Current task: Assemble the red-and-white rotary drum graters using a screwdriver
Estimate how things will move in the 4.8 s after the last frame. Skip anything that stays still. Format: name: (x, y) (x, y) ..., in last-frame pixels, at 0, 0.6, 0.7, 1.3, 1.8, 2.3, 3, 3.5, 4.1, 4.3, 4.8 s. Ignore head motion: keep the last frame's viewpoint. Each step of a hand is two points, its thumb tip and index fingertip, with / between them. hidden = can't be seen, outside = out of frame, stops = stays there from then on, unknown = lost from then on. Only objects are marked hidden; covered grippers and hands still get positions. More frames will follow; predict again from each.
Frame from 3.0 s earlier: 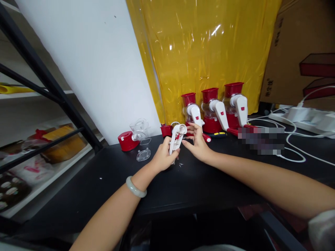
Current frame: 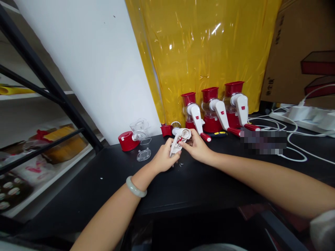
white crank handle with red grip: (177, 140) (177, 140) (177, 140) (177, 140) (153, 123) (153, 129) (152, 130) (162, 132) (166, 133) (167, 134) (168, 139)
white crank cover plate: (178, 148) (178, 149) (178, 149) (177, 149) (165, 150) (160, 151) (160, 140) (168, 137) (178, 136) (179, 135) (176, 140)
left hand: (181, 151)/(178, 147) (180, 148)/(179, 147) (180, 149)/(179, 147) (180, 148)/(178, 147) (157, 129)/(156, 125) (153, 134)/(152, 134) (159, 134)/(154, 134) (170, 144)/(164, 134) (168, 141)/(168, 134) (171, 142)/(167, 135) (176, 147)/(170, 135)
right hand: (179, 142)/(183, 136) (179, 143)/(183, 135) (179, 143)/(183, 135) (179, 142)/(182, 135) (173, 146)/(171, 143) (162, 145)/(166, 144) (165, 128)/(165, 127) (173, 134)/(178, 123) (176, 137)/(180, 123) (174, 142)/(178, 128) (174, 145)/(173, 129)

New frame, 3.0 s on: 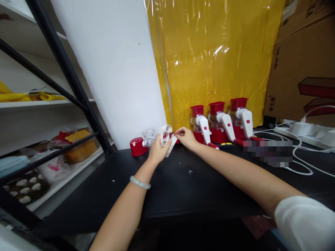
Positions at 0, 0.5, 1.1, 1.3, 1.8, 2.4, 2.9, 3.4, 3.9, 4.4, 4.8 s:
white crank handle with red grip: (165, 136) (174, 139) (178, 140) (179, 141) (181, 145) (182, 147) (182, 148) (183, 149) (183, 149) (181, 145) (176, 140)
white crank cover plate: (171, 146) (181, 144) (190, 143) (192, 142) (188, 146) (188, 147) (189, 148) (189, 149) (189, 150) (186, 146) (180, 144)
left hand: (172, 140)/(166, 140) (181, 150)/(176, 140) (180, 147)/(180, 140) (183, 148)/(179, 141) (187, 153)/(182, 142) (187, 154)/(184, 144) (187, 154)/(186, 146) (187, 155)/(186, 146) (187, 157)/(188, 145) (190, 152)/(184, 137) (182, 144)/(176, 134)
right hand: (176, 136)/(176, 134) (187, 141)/(191, 131) (189, 143)/(192, 131) (187, 148)/(190, 135) (187, 151)/(187, 136) (187, 152)/(187, 141) (187, 153)/(188, 143) (187, 154)/(188, 145) (187, 154)/(189, 146) (187, 153)/(187, 141) (186, 151)/(185, 142)

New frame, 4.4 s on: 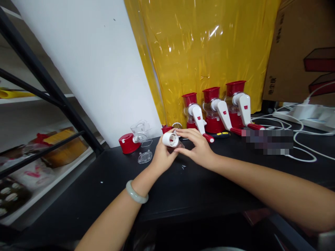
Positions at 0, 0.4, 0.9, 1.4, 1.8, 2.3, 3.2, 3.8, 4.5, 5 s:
white crank handle with red grip: (170, 140) (165, 135) (166, 141) (167, 146) (168, 149) (167, 152) (166, 146) (169, 148) stops
white crank cover plate: (175, 142) (170, 139) (171, 146) (173, 150) (173, 151) (173, 153) (171, 149) (175, 151) stops
left hand: (180, 147)/(174, 131) (171, 139)/(165, 128) (180, 150)/(176, 140) (182, 152)/(178, 145) (183, 153)/(177, 148) (183, 154)/(176, 150) (181, 148)/(176, 146) (181, 152)/(177, 148) stops
right hand: (175, 150)/(176, 135) (177, 146)/(175, 137) (178, 150)/(176, 145) (180, 151)/(176, 146) (181, 151)/(175, 146) (182, 149)/(174, 146) (180, 153)/(175, 141) (175, 153)/(173, 144) (176, 152)/(175, 146) (176, 151)/(176, 147)

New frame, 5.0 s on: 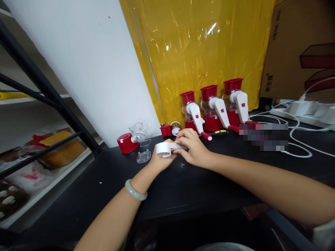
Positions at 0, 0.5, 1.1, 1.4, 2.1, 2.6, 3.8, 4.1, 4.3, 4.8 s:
white crank handle with red grip: (168, 147) (169, 137) (178, 134) (179, 134) (176, 133) (175, 136) (174, 141) (177, 145) stops
white crank cover plate: (175, 150) (176, 145) (177, 139) (178, 139) (175, 138) (175, 140) hidden hidden hidden hidden
left hand: (178, 151)/(175, 149) (179, 147)/(176, 145) (177, 145)/(178, 140) (177, 145)/(179, 141) (171, 142)/(173, 139) (171, 141)/(169, 140) (174, 145)/(173, 142) (177, 149)/(176, 146) stops
right hand: (174, 150)/(174, 146) (176, 143)/(176, 140) (176, 141)/(178, 131) (176, 141)/(178, 132) (179, 138)/(179, 122) (179, 139)/(180, 131) (179, 145)/(175, 136) (179, 147)/(181, 146) (179, 148)/(183, 147) (179, 146)/(181, 144)

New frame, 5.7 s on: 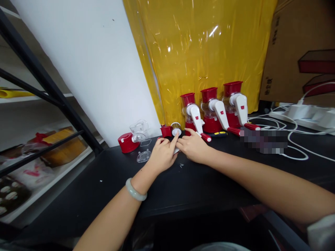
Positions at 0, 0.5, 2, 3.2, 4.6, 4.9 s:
white crank handle with red grip: (176, 148) (165, 134) (171, 144) (177, 148) (169, 144) (165, 141)
white crank cover plate: hidden (164, 137) (170, 146) (176, 151) (168, 148) (164, 146)
black and yellow screwdriver: (215, 134) (215, 134) (208, 144) (211, 146) (208, 142) (207, 142)
left hand: (176, 152)/(178, 133) (163, 146)/(164, 135) (170, 152)/(168, 149) (181, 163)/(174, 154) (177, 153)/(177, 148) (174, 149)/(173, 146)
right hand: (179, 146)/(178, 147) (199, 114)/(196, 111) (217, 145)/(214, 140) (222, 146)/(217, 141) (217, 142)/(214, 137) (216, 143)/(213, 138)

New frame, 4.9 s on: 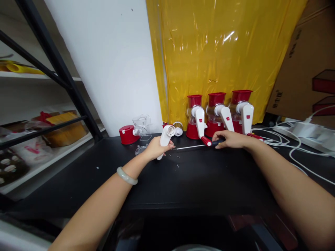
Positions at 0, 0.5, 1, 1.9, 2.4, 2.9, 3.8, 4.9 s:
white crank handle with red grip: (165, 138) (162, 136) (151, 129) (147, 128) (147, 129) (149, 128) (168, 144) (166, 135)
white crank cover plate: (163, 143) (161, 141) (153, 135) (151, 134) (151, 135) (152, 135) (167, 146) (165, 140)
black and yellow screwdriver: (207, 145) (208, 155) (203, 124) (198, 133) (198, 133) (198, 133) (203, 144) (207, 136)
left hand: (174, 147)/(173, 145) (172, 143)/(170, 139) (164, 131)/(161, 128) (159, 126)/(157, 127) (159, 126)/(157, 127) (160, 127)/(159, 126) (166, 154)/(166, 150) (176, 148)/(171, 142)
right hand: (216, 148)/(213, 142) (220, 154)/(216, 154) (212, 127)/(212, 126) (205, 135)/(206, 132) (205, 136)/(206, 133) (205, 135)/(206, 132) (210, 134)/(215, 139) (216, 125)/(221, 131)

